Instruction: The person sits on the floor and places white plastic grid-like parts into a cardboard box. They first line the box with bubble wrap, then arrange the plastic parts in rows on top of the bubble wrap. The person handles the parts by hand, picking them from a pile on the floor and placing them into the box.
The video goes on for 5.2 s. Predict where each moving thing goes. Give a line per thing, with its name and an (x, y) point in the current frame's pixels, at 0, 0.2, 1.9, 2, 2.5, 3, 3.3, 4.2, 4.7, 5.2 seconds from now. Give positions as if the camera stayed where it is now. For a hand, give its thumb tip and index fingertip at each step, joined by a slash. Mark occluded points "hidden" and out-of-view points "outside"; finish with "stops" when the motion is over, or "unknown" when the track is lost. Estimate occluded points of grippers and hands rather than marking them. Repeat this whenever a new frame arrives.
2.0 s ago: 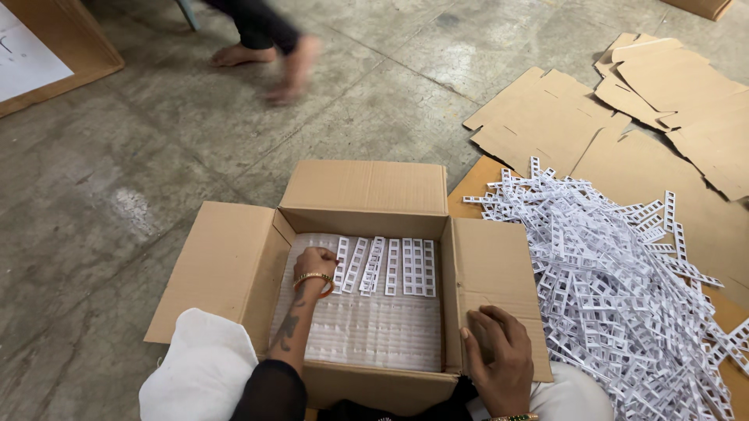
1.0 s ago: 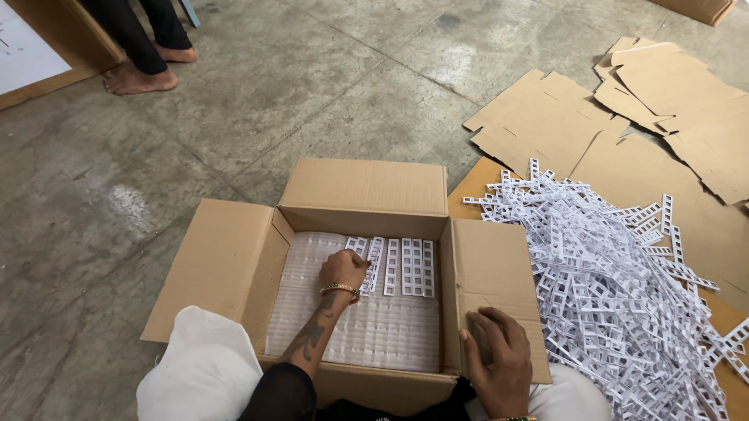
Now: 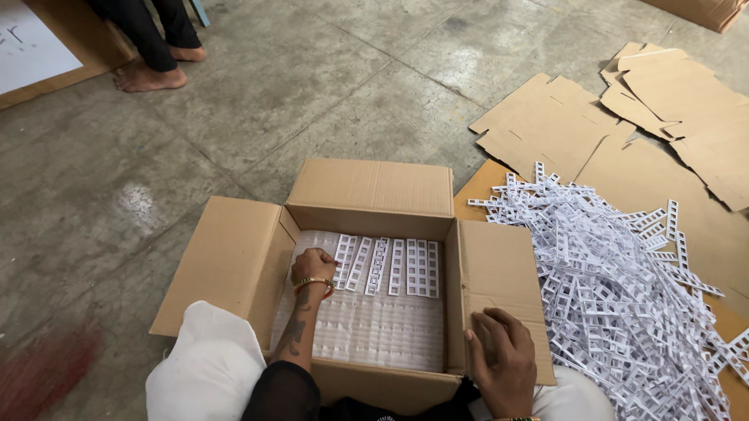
white plastic grid strip: (339, 260) (346, 242) (336, 260) (336, 260) (334, 247) (323, 262) (323, 262) (323, 262) (323, 262) (318, 246)
white plastic grid strip: (346, 262) (356, 245) (337, 253) stops
white plastic grid strip: (376, 265) (376, 265) (379, 248) (379, 248) (364, 262) (366, 250) (366, 245) (366, 245) (368, 249) (352, 263)
white plastic grid strip: (380, 268) (380, 268) (384, 250) (384, 251) (380, 265) (380, 265) (381, 253) (384, 258) (371, 265) (371, 265)
left hand: (332, 263)/(331, 264) (353, 260)/(350, 260) (377, 271)/(372, 268) (377, 270)/(371, 267) (332, 258)/(327, 253) (363, 256)/(359, 257) (376, 268)/(373, 265) (376, 261)/(370, 267) (370, 269)/(370, 266) (353, 262)/(333, 245)

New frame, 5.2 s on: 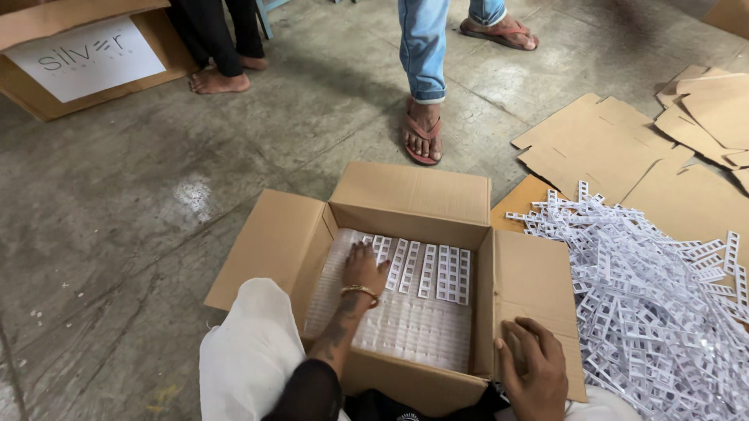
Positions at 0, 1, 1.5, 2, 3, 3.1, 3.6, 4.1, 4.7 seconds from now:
white plastic grid strip: (355, 243) (356, 254) stops
white plastic grid strip: (383, 254) (383, 254) (398, 245) (394, 262) stops
white plastic grid strip: (396, 264) (396, 264) (409, 251) (413, 252) (410, 269) stops
left hand: (386, 262)/(369, 244) (389, 251)/(360, 226) (411, 274)/(405, 265) (409, 284)/(409, 278) (413, 321)/(397, 305) (422, 356)/(408, 330) (428, 371)/(419, 351) (435, 373)/(418, 353) (436, 373)/(417, 356)
right hand: (500, 341)/(509, 322) (498, 338)/(506, 319) (498, 338)/(506, 319) (500, 339)/(509, 320) (500, 330)/(503, 312) (479, 315)/(479, 301) (424, 266)/(420, 265) stops

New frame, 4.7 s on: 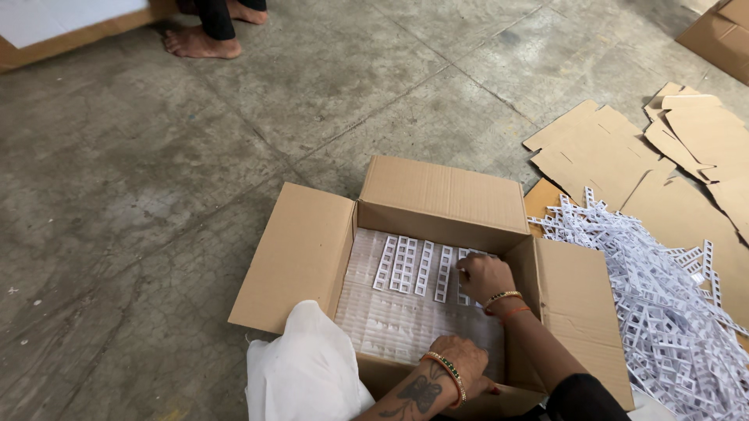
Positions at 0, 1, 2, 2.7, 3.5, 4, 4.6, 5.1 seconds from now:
white plastic grid strip: (408, 265) (408, 265) (408, 265) (408, 265) (420, 264) (432, 270) (434, 272) (437, 257)
white plastic grid strip: (424, 268) (424, 268) (433, 268) (444, 273) (446, 257) stops
white plastic grid strip: (444, 274) (456, 276) (448, 255) stops
white plastic grid strip: (463, 276) (464, 259) stops
left hand: (497, 391)/(468, 369) (500, 392)/(470, 367) (502, 393)/(469, 368) (500, 391)/(470, 366) (479, 373)/(468, 358) (496, 391)/(469, 367) (501, 392)/(470, 366) (487, 385)/(468, 367)
right hand: (462, 273)/(460, 272) (456, 275)/(455, 272) (434, 270)/(438, 272) (443, 272)/(449, 274) (421, 267)/(426, 269) (433, 271)/(439, 274) (436, 271)/(440, 273) (407, 267)/(410, 268)

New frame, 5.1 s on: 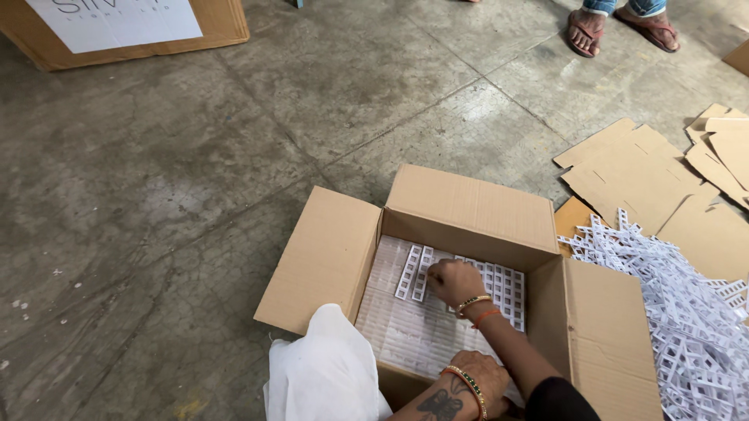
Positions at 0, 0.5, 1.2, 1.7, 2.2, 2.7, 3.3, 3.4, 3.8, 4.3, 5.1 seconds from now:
white plastic grid strip: (408, 271) (408, 271) (408, 271) (411, 272) (428, 273) (438, 277) stops
white plastic grid strip: (423, 274) (425, 276) (448, 281) stops
left hand: (507, 408)/(488, 387) (511, 412)/(484, 386) (524, 416)/(490, 386) (511, 407)/(486, 387) (519, 414)/(488, 389) (522, 417)/(490, 390) (523, 417)/(492, 385) (522, 416)/(491, 385) (512, 395)/(481, 386) (497, 385)/(475, 381) (492, 375)/(468, 370)
right hand: (429, 277)/(432, 280) (425, 277)/(430, 278) (447, 282)/(449, 283) (411, 274)/(414, 273) (426, 275)/(429, 273) (437, 279)/(440, 279) (485, 285)/(484, 279) (526, 305)/(525, 296) (623, 395)/(637, 378) (623, 411)/(633, 397) (622, 405)/(629, 395)

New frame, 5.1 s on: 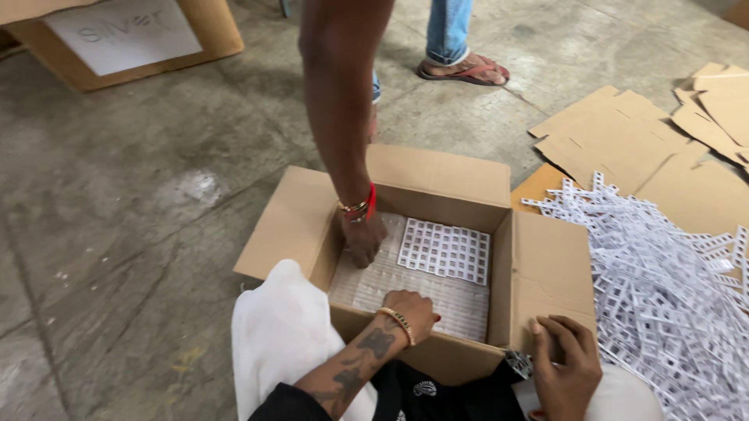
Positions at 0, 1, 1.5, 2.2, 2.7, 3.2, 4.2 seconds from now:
left hand: (440, 317)/(423, 317) (444, 318)/(426, 320) (461, 357)/(452, 340) (433, 299)/(439, 303) (420, 276)/(423, 276) (415, 284)/(423, 273) (425, 293)/(434, 278)

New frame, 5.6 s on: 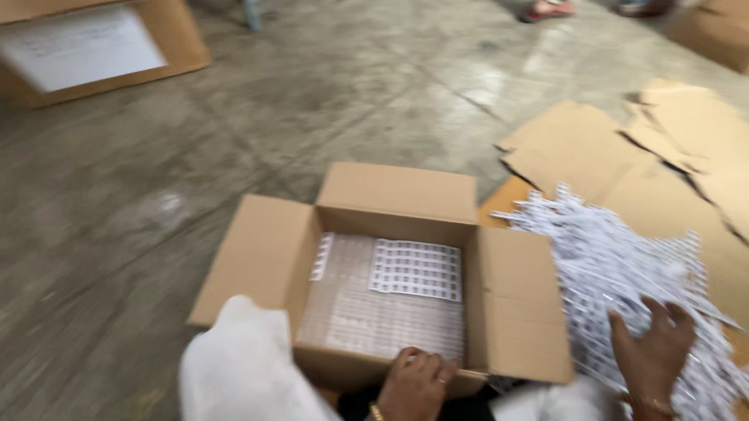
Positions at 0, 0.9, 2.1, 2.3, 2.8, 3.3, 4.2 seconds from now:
bunch of white plastic grid strips: hidden (611, 291) (717, 264) (727, 279) (689, 325) (631, 328) (601, 334)
left hand: (442, 385)/(452, 361) (431, 392)/(444, 360) (439, 392)/(449, 362) (443, 395)/(448, 362) (432, 359)/(429, 352) (630, 350)/(571, 292) (609, 282)/(597, 272)
right hand: (609, 315)/(640, 307) (564, 310)/(611, 275) (687, 275)/(708, 283) (728, 288)/outside (743, 339)/(721, 322) (628, 341)/(648, 327) (627, 327)/(612, 321)

